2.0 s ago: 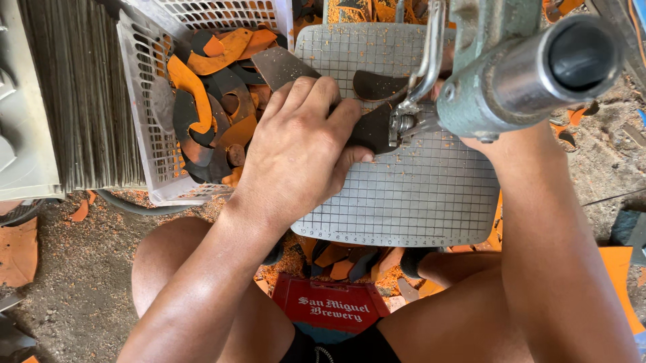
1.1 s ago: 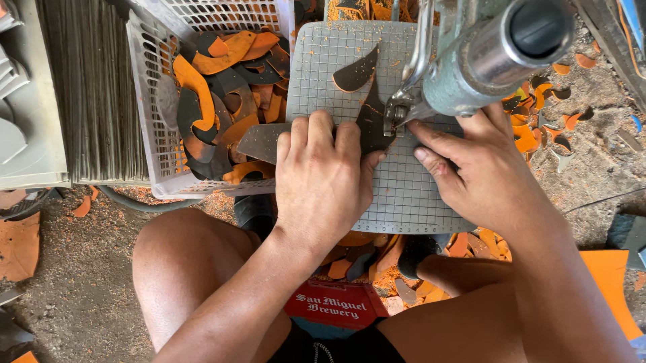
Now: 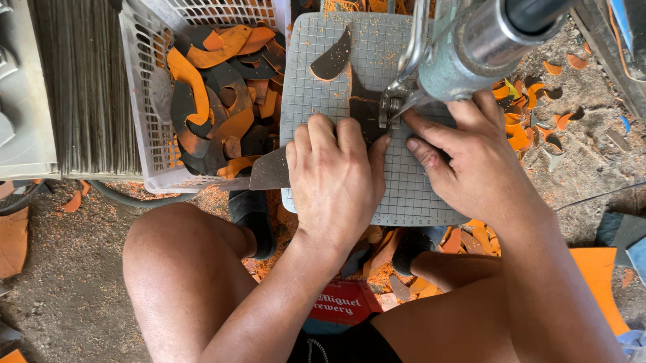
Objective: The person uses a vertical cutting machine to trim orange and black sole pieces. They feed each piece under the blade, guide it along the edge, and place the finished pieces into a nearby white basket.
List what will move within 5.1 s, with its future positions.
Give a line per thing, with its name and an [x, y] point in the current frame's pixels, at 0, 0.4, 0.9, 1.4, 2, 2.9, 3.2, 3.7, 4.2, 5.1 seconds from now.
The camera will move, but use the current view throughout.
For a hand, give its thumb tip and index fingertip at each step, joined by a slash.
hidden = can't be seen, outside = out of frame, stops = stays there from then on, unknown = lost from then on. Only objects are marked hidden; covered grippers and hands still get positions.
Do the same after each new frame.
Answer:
dark brown sole piece with salmon underside: [315, 153] [322, 156] [321, 169] [330, 155] [189, 97] [201, 134] stops
orange curved sole piece: hidden hidden hidden hidden hidden [450, 295] [451, 165] [410, 159] [402, 147] [398, 141]
left hand: [386, 137]/[353, 142] [387, 132]/[354, 140] [364, 171]/[347, 136] [371, 150]/[353, 122] [214, 137]/[176, 108] [289, 255]/[261, 248] [330, 201]/[324, 173] [365, 197]/[359, 155] [367, 183]/[359, 146] [360, 167]/[355, 130]
right hand: [413, 148]/[405, 117] [412, 149]/[405, 117] [414, 157]/[405, 121] [410, 152]/[404, 120] [461, 158]/[472, 151] [425, 274]/[413, 249] [401, 221]/[406, 196] [438, 195]/[441, 163] [445, 167]/[439, 133] [445, 154]/[432, 129]

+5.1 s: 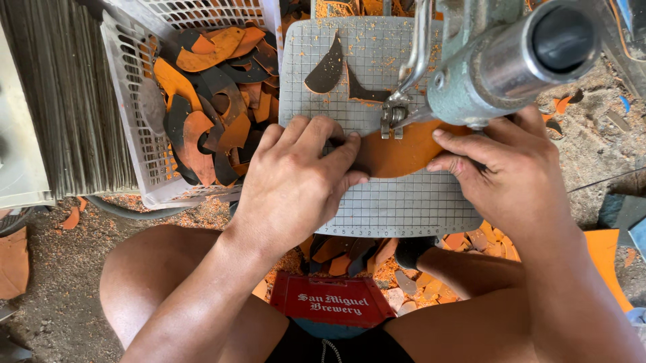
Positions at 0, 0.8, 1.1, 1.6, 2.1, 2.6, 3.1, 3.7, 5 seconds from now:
orange curved sole piece: [401, 149] [399, 141] [399, 140] [395, 137] [389, 133] [391, 133] [389, 126] [390, 116] [389, 100]
left hand: [362, 180]/[355, 142] [344, 150]/[333, 106] [341, 139]/[324, 100] [343, 118]/[316, 79] [346, 114]/[331, 100] [397, 189]/[355, 127] [387, 170]/[353, 109] [373, 149]/[355, 93] [376, 144]/[352, 102]
right hand: [450, 159]/[436, 134] [415, 177]/[434, 143] [403, 177]/[430, 144] [393, 174]/[427, 150] [385, 182]/[421, 148] [442, 200]/[429, 167] [404, 210]/[411, 167] [383, 202]/[402, 161] [397, 181]/[418, 138]

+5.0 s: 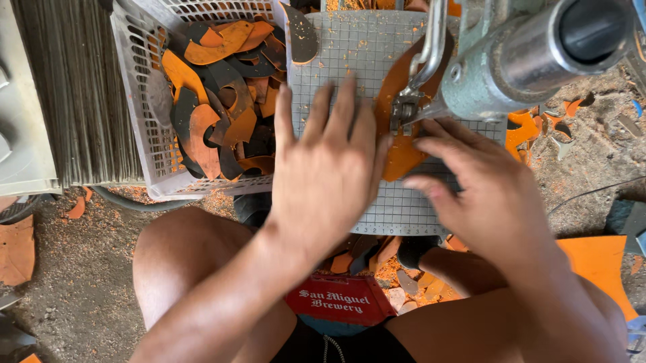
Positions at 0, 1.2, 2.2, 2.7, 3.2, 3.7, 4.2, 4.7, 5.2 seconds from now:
orange curved sole piece: [402, 96] [411, 84] [412, 73] [415, 62] [386, 33] [318, 44] [252, 56] stops
black curved sole piece: hidden hidden hidden hidden hidden hidden hidden [466, 179] [428, 165]
left hand: [386, 140]/[363, 97] [389, 158]/[370, 113] [383, 137]/[384, 70] [383, 132]/[396, 84] [348, 84]/[336, 37] [217, 108]/[176, 90] [253, 105]/[228, 92] [355, 154]/[347, 146] [379, 213]/[372, 176]
right hand: [406, 179]/[430, 135] [415, 154]/[440, 121] [411, 139]/[435, 111] [417, 132]/[432, 93] [443, 141]/[448, 126] [454, 196]/[458, 185] [366, 231]/[356, 216] [450, 204]/[424, 191] [472, 192]/[468, 156]

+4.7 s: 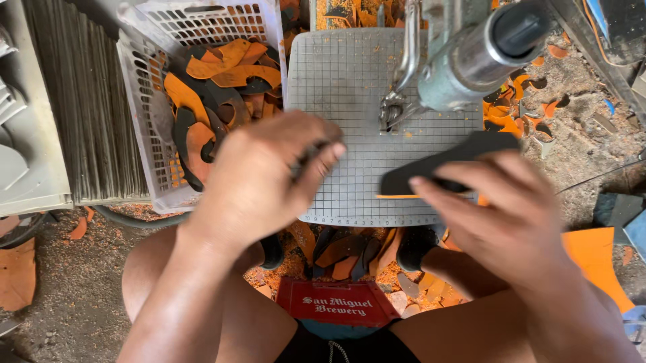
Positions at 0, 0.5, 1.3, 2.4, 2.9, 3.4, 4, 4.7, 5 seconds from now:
black curved sole piece: [444, 166] [412, 159] [400, 151] [393, 142] [389, 137] [388, 135] stops
left hand: [346, 147]/[339, 141] [371, 204]/[363, 171] [369, 187]/[356, 163] [341, 151]/[328, 112] [337, 133]/[319, 89] [337, 114]/[316, 65] [367, 182]/[349, 138] [388, 173]/[349, 120] [379, 160]/[348, 105]
right hand: [433, 191]/[409, 179] [454, 182]/[446, 149] [443, 158]/[441, 136] [410, 172]/[434, 151] [398, 173]/[429, 151] [388, 170]/[423, 147] [438, 193]/[428, 155] [417, 203]/[416, 172] [405, 205]/[409, 172]

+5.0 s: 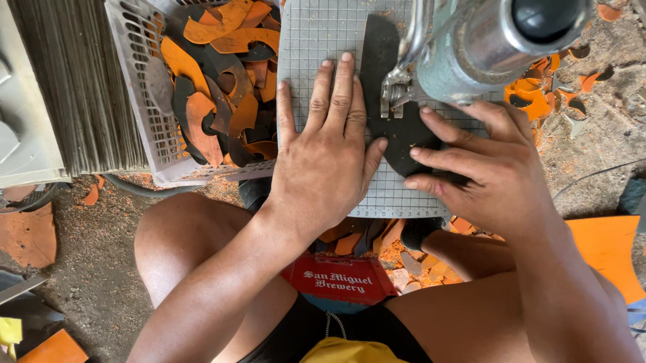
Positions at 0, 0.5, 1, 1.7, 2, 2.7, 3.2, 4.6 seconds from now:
black curved sole piece: [396, 109] [396, 102] [395, 98] [393, 96] [386, 96] [387, 84] [385, 75] [388, 56]
left hand: [383, 142]/[351, 78] [373, 121]/[356, 63] [371, 107]/[361, 49] [371, 91]/[371, 33] [356, 84]/[343, 24] [394, 159]/[359, 121] [388, 151]/[359, 114] [372, 121]/[363, 63]
right hand: [409, 192]/[416, 155] [383, 183]/[405, 152] [372, 175]/[394, 146] [358, 163]/[385, 133] [387, 180]/[417, 129] [413, 156]/[417, 102] [401, 148]/[413, 95] [409, 113]/[415, 92]

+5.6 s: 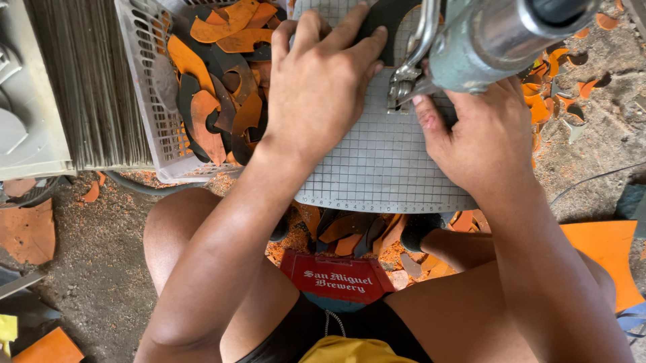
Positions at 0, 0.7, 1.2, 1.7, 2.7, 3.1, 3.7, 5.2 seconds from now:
black curved sole piece: [386, 18] [377, 1] outside [203, 86] stops
black curved sole piece: hidden hidden hidden hidden [393, 197] [420, 148] [415, 135] [412, 130]
left hand: [379, 62]/[383, 24] [372, 73]/[331, 17] [289, 51]/[248, 0] [223, 90]/[179, 61] [265, 63]/[257, 59] [361, 200]/[359, 157] [372, 176]/[358, 139] [367, 168]/[358, 129]
right hand: [420, 100]/[433, 82] [433, 105]/[442, 100] [522, 85]/[527, 68] [436, 176]/[446, 161] [448, 192]/[444, 154] [457, 164]/[475, 116] [452, 147]/[466, 103] [453, 145]/[471, 104]

